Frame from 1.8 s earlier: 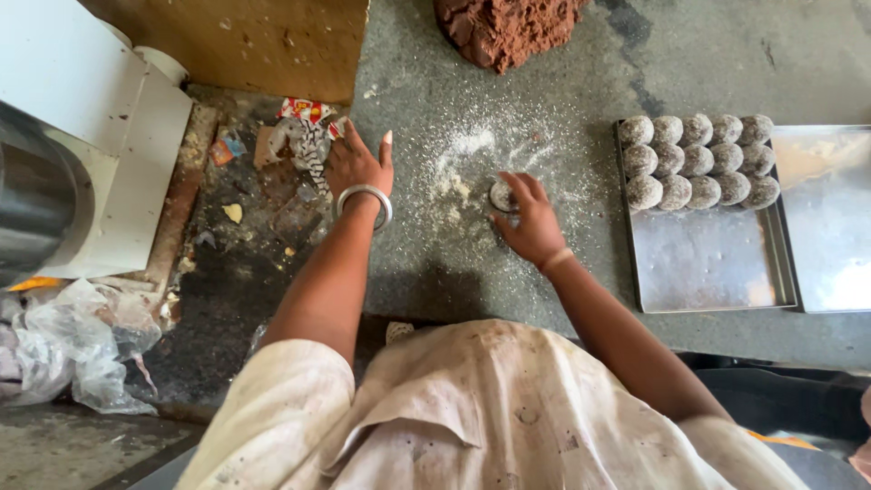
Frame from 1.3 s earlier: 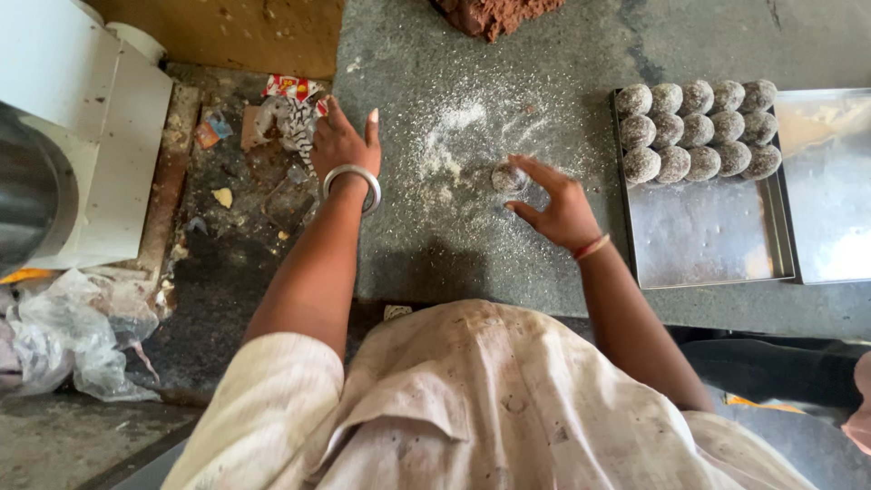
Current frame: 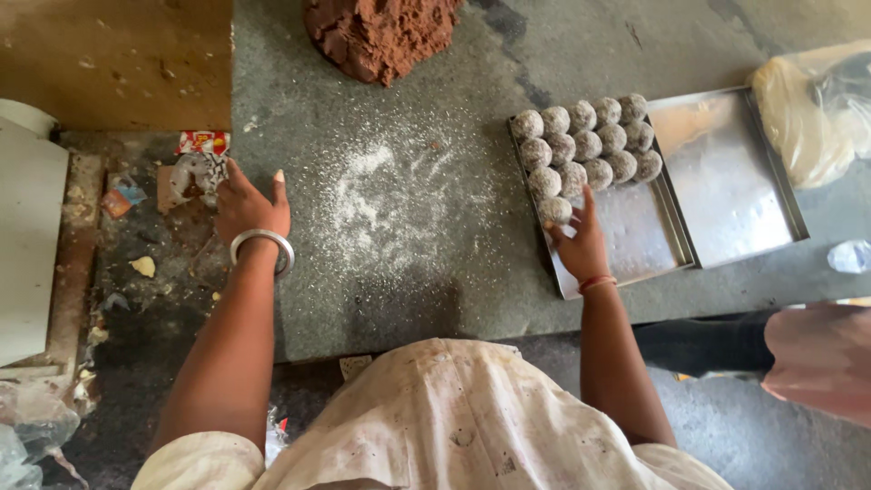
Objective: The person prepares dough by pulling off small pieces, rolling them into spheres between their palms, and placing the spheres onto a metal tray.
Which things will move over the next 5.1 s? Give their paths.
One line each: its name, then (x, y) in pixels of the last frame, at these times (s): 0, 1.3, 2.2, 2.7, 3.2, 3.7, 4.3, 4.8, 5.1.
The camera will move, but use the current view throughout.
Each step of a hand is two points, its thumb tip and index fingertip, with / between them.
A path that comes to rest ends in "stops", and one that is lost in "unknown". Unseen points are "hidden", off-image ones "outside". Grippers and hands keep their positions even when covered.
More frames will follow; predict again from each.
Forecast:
brown chocolate dough ball: hidden hidden hidden (368, 76) (411, 65) (396, 77) (429, 81) (412, 86) (409, 89)
left hand: (280, 177)/(225, 161) (266, 174)/(205, 159) (267, 180)/(209, 167) (262, 182)/(206, 171) (263, 181)/(207, 171) (260, 183)/(209, 175) (264, 183)/(210, 173) (262, 188)/(215, 175) (260, 184)/(205, 168)
right hand: (549, 226)/(584, 187) (335, 65)/(333, 26) (364, 77)/(358, 62) (370, 81)/(364, 53) (403, 78)/(401, 55) (380, 86)/(378, 69) (447, 48)/(434, 65) (420, 64)/(407, 54) (410, 59)/(406, 68)

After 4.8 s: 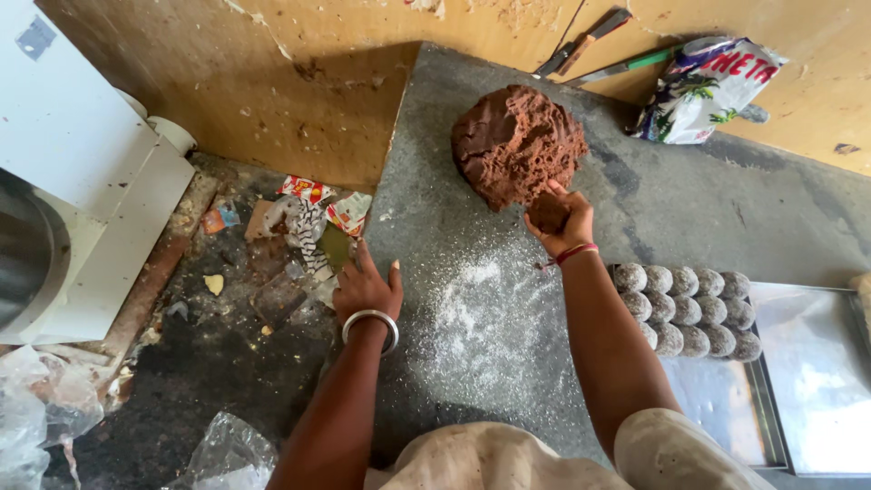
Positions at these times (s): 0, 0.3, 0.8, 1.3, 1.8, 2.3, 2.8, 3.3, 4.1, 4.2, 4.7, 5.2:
brown chocolate dough ball: (548, 212) (540, 210) (542, 211) (586, 229) (571, 241) (567, 244) (515, 216) (523, 237) (541, 281) (542, 301) (539, 345) (601, 365)
left hand: (394, 265)/(358, 242) (395, 262)/(357, 236) (395, 261)/(358, 237) (395, 263)/(358, 238) (398, 264)/(361, 239) (398, 265)/(361, 239) (401, 258)/(363, 234) (399, 259)/(364, 236) (379, 258)/(354, 236) (402, 266)/(379, 248) (518, 287)/(527, 265) (589, 312)/(588, 257)
right hand: (564, 198)/(552, 185) (550, 187)/(542, 191) (554, 186)/(545, 188) (607, 197)/(596, 208) (605, 233)/(568, 224) (565, 229)/(564, 234) (514, 213)/(515, 208) (575, 175)/(565, 169) (567, 241)/(554, 267) (571, 259)/(552, 291) (561, 340)/(536, 337) (637, 394)/(614, 309)

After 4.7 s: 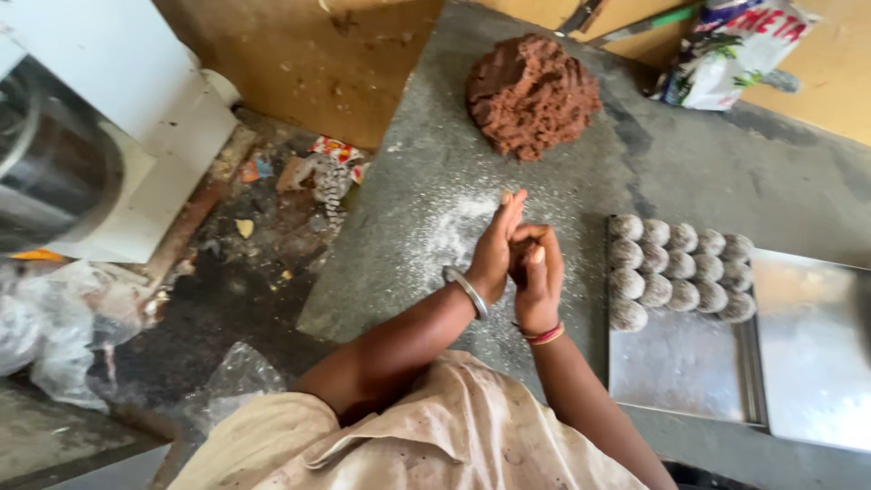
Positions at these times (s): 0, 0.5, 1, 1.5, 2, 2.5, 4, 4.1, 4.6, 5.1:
brown chocolate dough ball: (521, 256) (568, 256) (516, 279) (485, 237) (467, 237) (482, 227) (506, 268) (509, 275) (513, 266) (545, 261)
left hand: (508, 198)/(524, 190) (560, 197)/(575, 166) (484, 230)/(558, 249) (476, 210)/(498, 223) (459, 214)/(478, 226) (453, 192)/(497, 203) (501, 229)/(527, 237) (510, 235)/(530, 241) (496, 231)/(537, 239) (507, 210)/(566, 209)
right hand: (539, 242)/(517, 243) (592, 271)/(587, 204) (561, 239)/(550, 231) (541, 225)/(543, 219) (525, 159)/(539, 140) (540, 213)/(532, 203) (533, 299)/(527, 276) (524, 297)/(523, 278) (508, 300)/(503, 283) (584, 281)/(604, 231)

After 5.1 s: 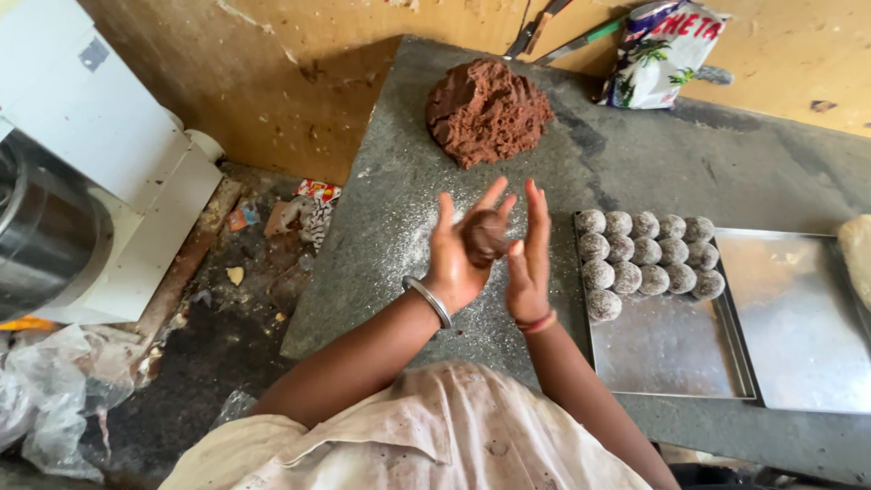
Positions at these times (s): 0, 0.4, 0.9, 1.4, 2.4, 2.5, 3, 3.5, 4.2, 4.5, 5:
brown chocolate dough ball: (485, 235) (499, 256) (466, 273) (529, 258) (522, 260) (522, 264) (495, 271) (487, 270) (510, 264) (509, 277) (512, 279)
left hand: (446, 196)/(500, 190) (490, 227)/(469, 190) (430, 215)/(497, 214) (518, 222)/(547, 185) (532, 233)/(523, 181) (531, 241)/(518, 185) (455, 209)/(484, 173) (438, 199)/(472, 161) (456, 217)/(489, 163) (498, 240)/(509, 209) (499, 248)/(510, 205)
right hand: (513, 241)/(527, 196) (521, 241)/(502, 248) (480, 309)/(479, 235) (563, 236)/(576, 183) (545, 229)/(568, 168) (548, 231)/(563, 166) (516, 272)/(513, 199) (511, 297)/(504, 234) (529, 287)/(558, 228) (498, 280)/(516, 244) (544, 276)/(556, 221)

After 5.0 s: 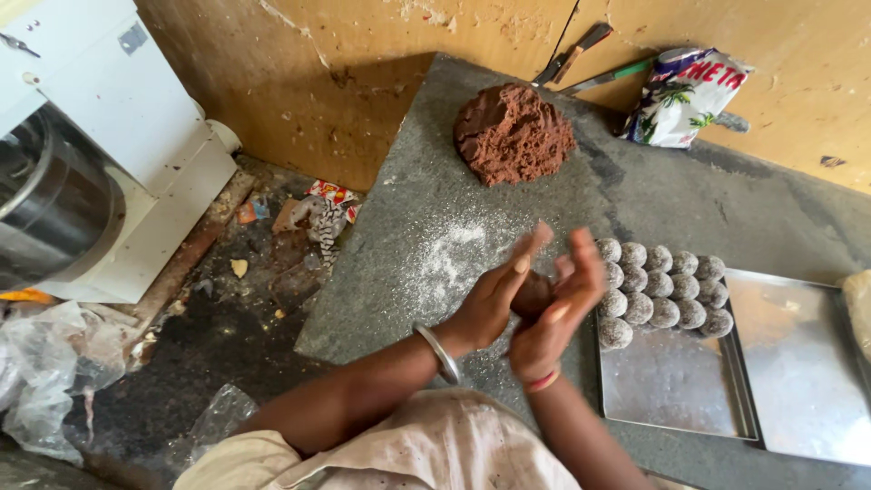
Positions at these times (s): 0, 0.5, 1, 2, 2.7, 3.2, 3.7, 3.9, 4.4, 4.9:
brown chocolate dough ball: (532, 295) (534, 288) (536, 298) (522, 293) (547, 295) (538, 305) (580, 313) (565, 313) (512, 322) (543, 297)
left hand: (523, 263)/(535, 223) (488, 252)/(524, 205) (510, 273)/(551, 198) (505, 220)/(518, 155) (524, 269)/(568, 210) (547, 249)/(582, 236) (551, 292)/(597, 284) (532, 275)/(594, 265) (516, 243)/(567, 224) (520, 244)/(574, 252)
right hand: (566, 295)/(580, 242) (541, 283)/(594, 241) (623, 269)/(661, 214) (551, 334)/(557, 253) (565, 301)/(593, 237) (501, 373)/(516, 315) (645, 311)/(688, 259) (592, 284)/(618, 253) (511, 367)/(517, 302) (584, 276)/(611, 237)

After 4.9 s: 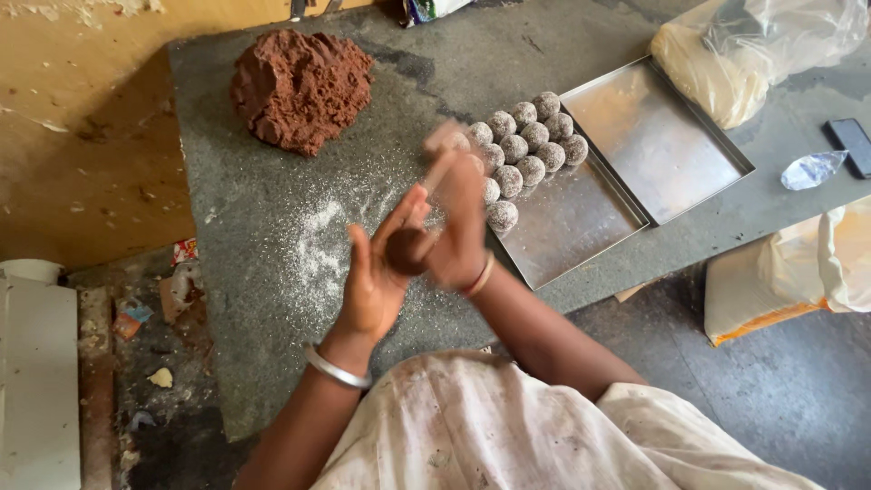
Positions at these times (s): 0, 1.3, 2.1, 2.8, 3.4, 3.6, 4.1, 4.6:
brown chocolate dough ball: (407, 250) (473, 183) (408, 233) (341, 275) (352, 245) (355, 237) (365, 237) (377, 238)
left hand: (345, 223)/(411, 187) (338, 244)/(420, 228) (232, 249)/(192, 260) (229, 257)/(187, 268) (224, 253)/(186, 268) (223, 252)/(185, 263) (226, 248)/(191, 262) (225, 245)/(190, 260)
right hand: (430, 207)/(426, 156) (500, 164)/(466, 159) (408, 252)/(413, 218) (345, 291)/(331, 297) (346, 311)/(327, 303) (354, 236)/(354, 230) (338, 335)/(313, 318) (395, 259)/(380, 246)

